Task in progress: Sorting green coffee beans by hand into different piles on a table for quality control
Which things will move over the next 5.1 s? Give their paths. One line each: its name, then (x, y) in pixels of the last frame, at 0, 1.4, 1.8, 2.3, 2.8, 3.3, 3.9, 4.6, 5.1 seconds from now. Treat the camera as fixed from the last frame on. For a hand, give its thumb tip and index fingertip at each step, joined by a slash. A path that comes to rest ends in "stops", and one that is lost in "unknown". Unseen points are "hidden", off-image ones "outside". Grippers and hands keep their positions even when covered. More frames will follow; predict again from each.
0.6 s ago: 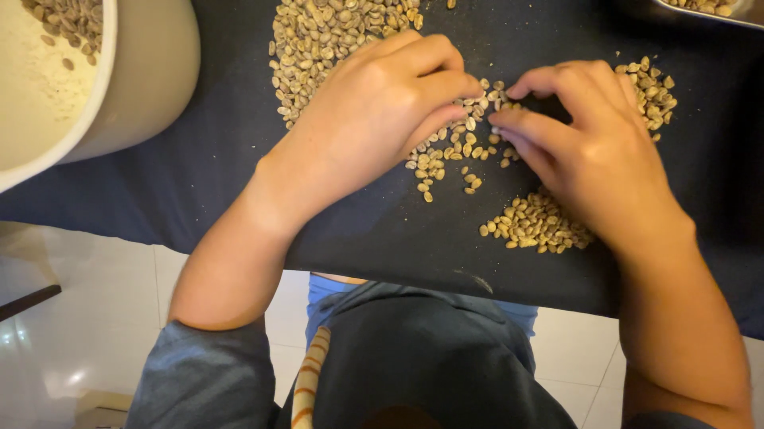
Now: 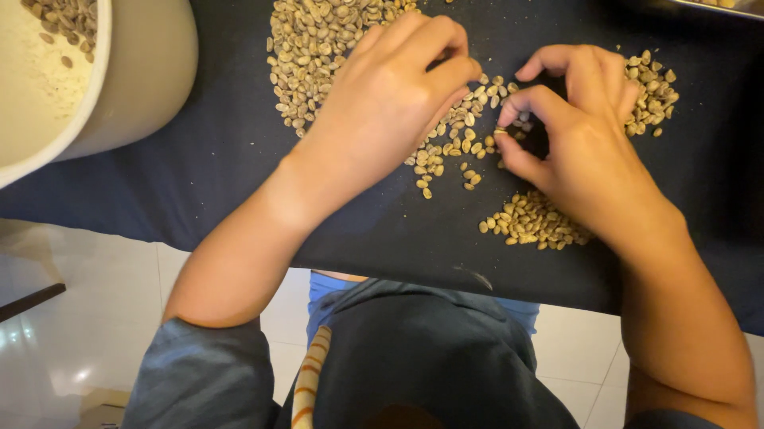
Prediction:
left hand: (462, 84)/(459, 82) (468, 86)/(450, 88) (464, 91)/(449, 91) (463, 89)/(448, 87) (459, 87)/(449, 87) (460, 95)/(454, 87) (453, 66)/(455, 57) (397, 177)/(423, 127) (430, 156)/(462, 117)
right hand: (501, 136)/(508, 124) (519, 116)/(523, 112) (502, 115)/(508, 113) (502, 140)/(492, 127) (534, 97)/(539, 93) (494, 119)/(507, 106) (629, 99)/(637, 88) (491, 148)/(484, 131) (467, 199)/(457, 183)

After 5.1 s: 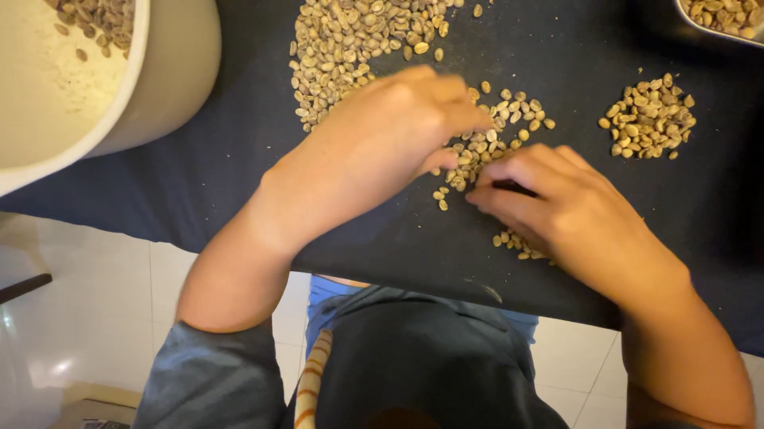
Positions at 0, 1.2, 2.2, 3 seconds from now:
left hand: (447, 171)/(483, 135) (439, 155)/(437, 167) (414, 176)/(426, 140) (453, 106)/(452, 112)
right hand: (482, 215)/(472, 199) (560, 130)/(529, 117) (597, 107)/(552, 101) (565, 117)/(541, 123)

